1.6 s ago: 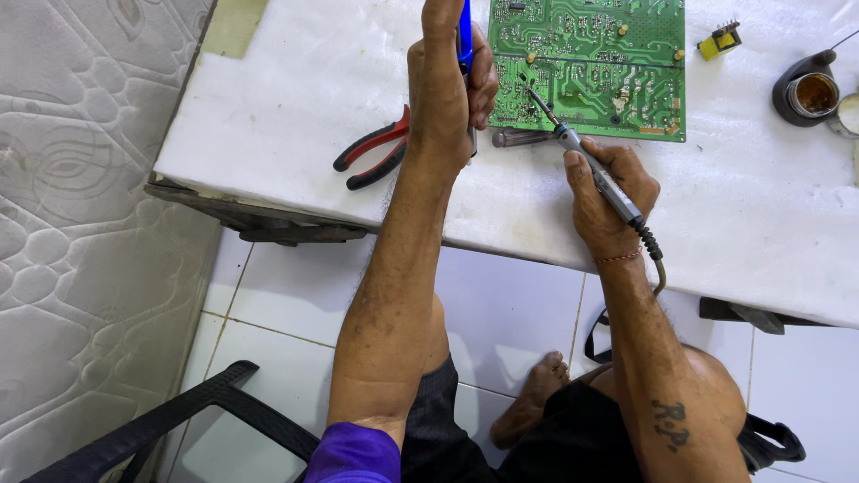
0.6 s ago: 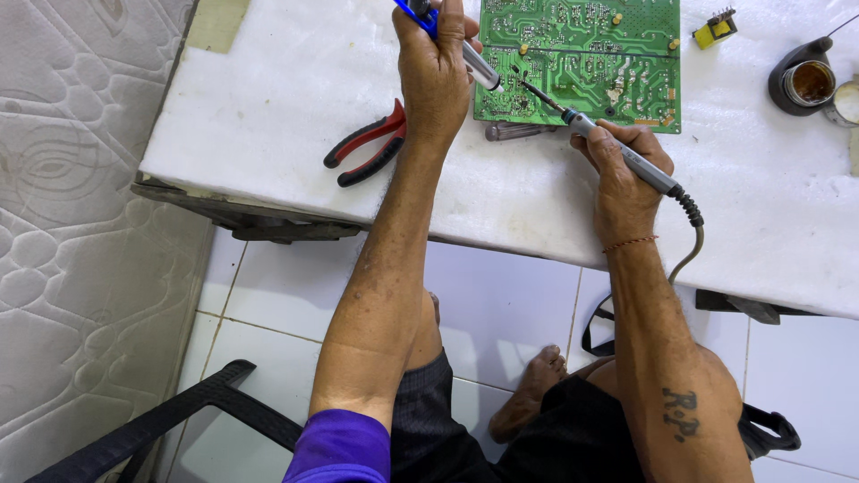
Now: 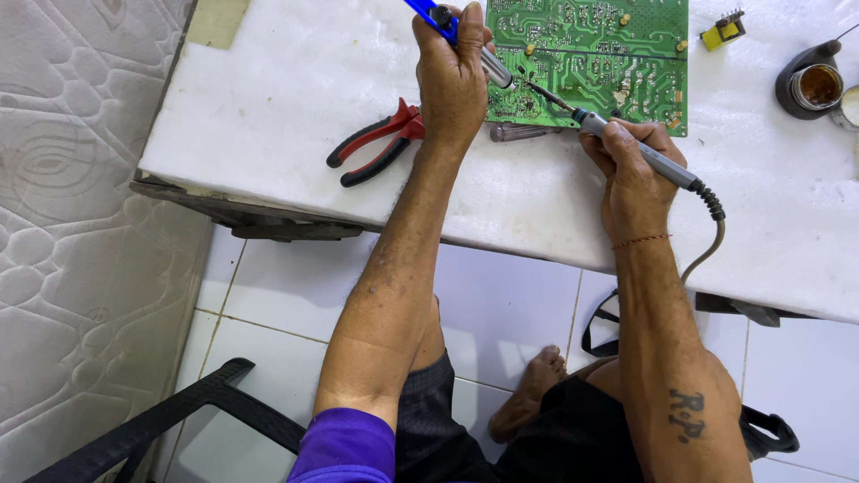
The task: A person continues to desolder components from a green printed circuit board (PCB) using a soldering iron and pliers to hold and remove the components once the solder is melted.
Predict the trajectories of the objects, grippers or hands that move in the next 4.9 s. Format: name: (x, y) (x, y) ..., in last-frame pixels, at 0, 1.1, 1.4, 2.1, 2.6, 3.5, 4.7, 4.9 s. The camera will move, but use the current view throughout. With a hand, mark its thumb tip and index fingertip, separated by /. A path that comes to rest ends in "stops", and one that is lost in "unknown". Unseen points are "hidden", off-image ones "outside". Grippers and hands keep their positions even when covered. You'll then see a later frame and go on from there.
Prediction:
grey soldering iron: (624, 142) (610, 153) (608, 155) (599, 164) stops
blue and silver desoldering pump: (459, 38) (478, 48) (489, 52) (436, 50) (494, 61) (494, 95) (487, 89) (487, 88)
left hand: (474, 19)/(464, 17) (497, 34)/(482, 34) (508, 41)/(491, 37) (448, 14)/(453, 30) (516, 63)/(502, 76) (517, 91)/(500, 95) (510, 80)/(505, 95) (508, 79)/(503, 93)
right hand: (609, 126)/(613, 136) (597, 138)/(599, 137) (593, 139)/(598, 137) (581, 145)/(588, 142) stops

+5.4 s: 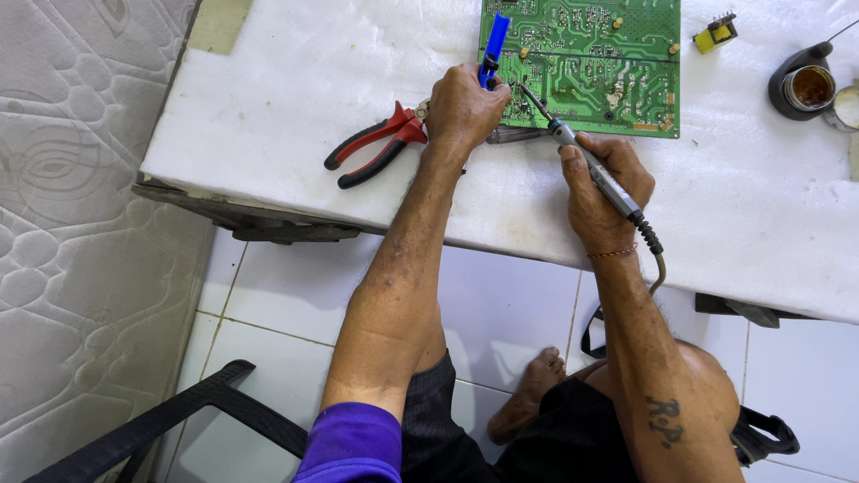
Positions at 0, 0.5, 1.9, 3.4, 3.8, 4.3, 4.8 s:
blue and silver desoldering pump: (482, 91) (459, 75) (494, 21) (481, 75) (489, 82) stops
left hand: (501, 83)/(498, 95) (467, 14)/(469, 39) outside (515, 72)/(490, 81) (510, 78)/(502, 87) (508, 73)/(496, 95) (509, 81)/(502, 92)

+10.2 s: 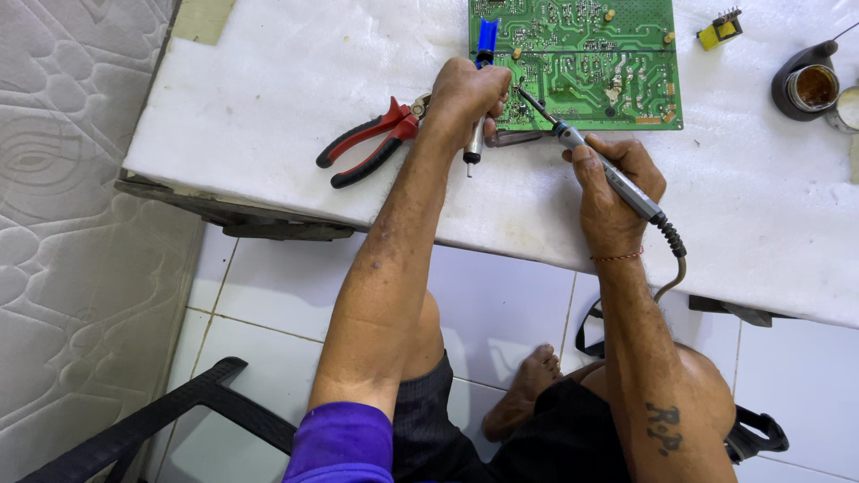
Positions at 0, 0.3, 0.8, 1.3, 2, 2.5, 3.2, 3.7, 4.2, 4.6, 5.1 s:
blue and silver desoldering pump: (479, 94) (489, 94) (494, 99) (481, 88) (484, 72) (486, 61) (483, 73) (494, 76) (481, 67) (482, 76) (475, 74)
left hand: (501, 90)/(508, 94) (512, 98)/(515, 108) (524, 102)/(507, 77) (494, 83)/(484, 69) (502, 69)/(500, 59) (510, 61)/(508, 72) (507, 76)/(499, 78) (519, 75)/(515, 61) (504, 73)/(501, 70) (501, 87)/(496, 83) (497, 81)/(491, 78)

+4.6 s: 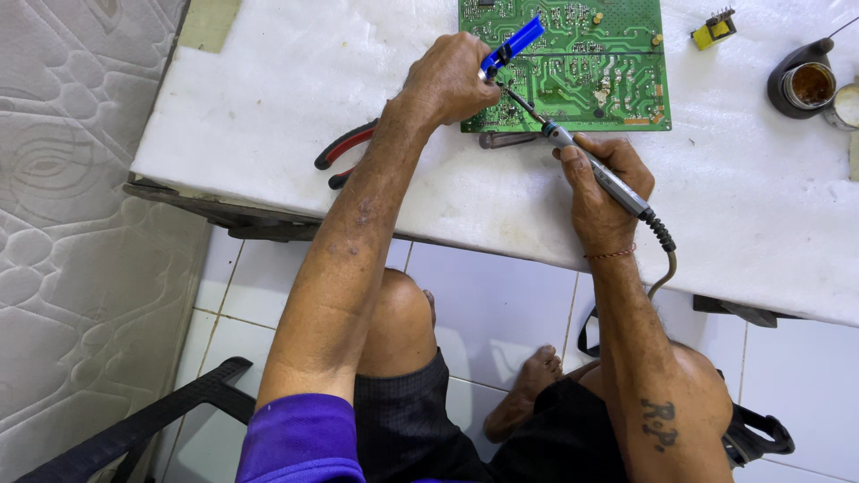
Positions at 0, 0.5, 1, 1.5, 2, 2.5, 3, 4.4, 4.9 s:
blue and silver desoldering pump: (476, 79) (470, 78) (473, 81) (475, 87) (473, 85) (472, 85) (470, 84) (478, 82) (456, 86)
left hand: (495, 90)/(490, 86) (491, 84)/(485, 81) (489, 84)/(485, 83) (498, 93)/(493, 93) (498, 84)/(492, 75) (495, 88)/(486, 94) (492, 86)/(485, 88) (495, 82)/(493, 78) (476, 84)/(474, 83)

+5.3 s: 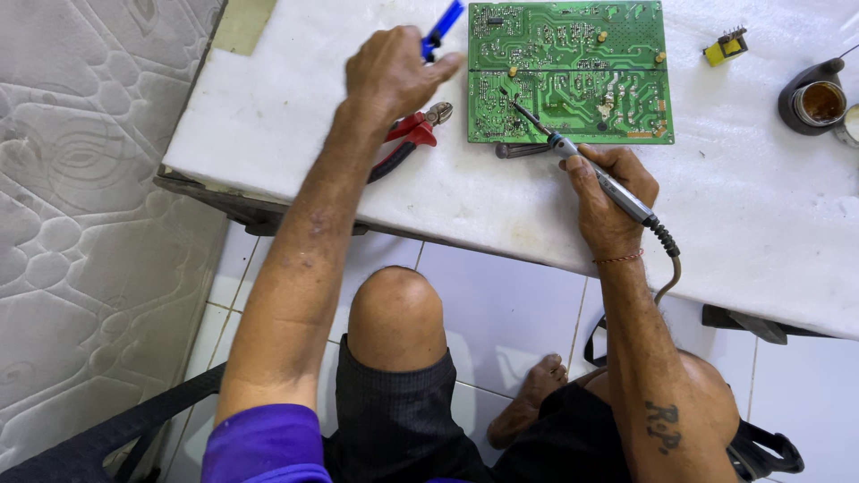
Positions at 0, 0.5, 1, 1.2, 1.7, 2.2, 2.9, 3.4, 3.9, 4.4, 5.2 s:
blue and silver desoldering pump: (413, 70) (360, 103) (376, 112) stops
red and black cutting pliers: (403, 136) (403, 136) (406, 138) (431, 153) (464, 149) (473, 135) (477, 130) (468, 129) (462, 125) stops
left hand: (462, 57)/(429, 63) (397, 80)/(368, 76) (428, 159)/(404, 127) (457, 141)/(437, 153) (489, 135)/(469, 151) (497, 121)/(479, 142) (502, 114)/(483, 134) (494, 104)/(469, 132) (486, 99)/(468, 108) (477, 101)/(458, 123) (482, 102)/(460, 122)

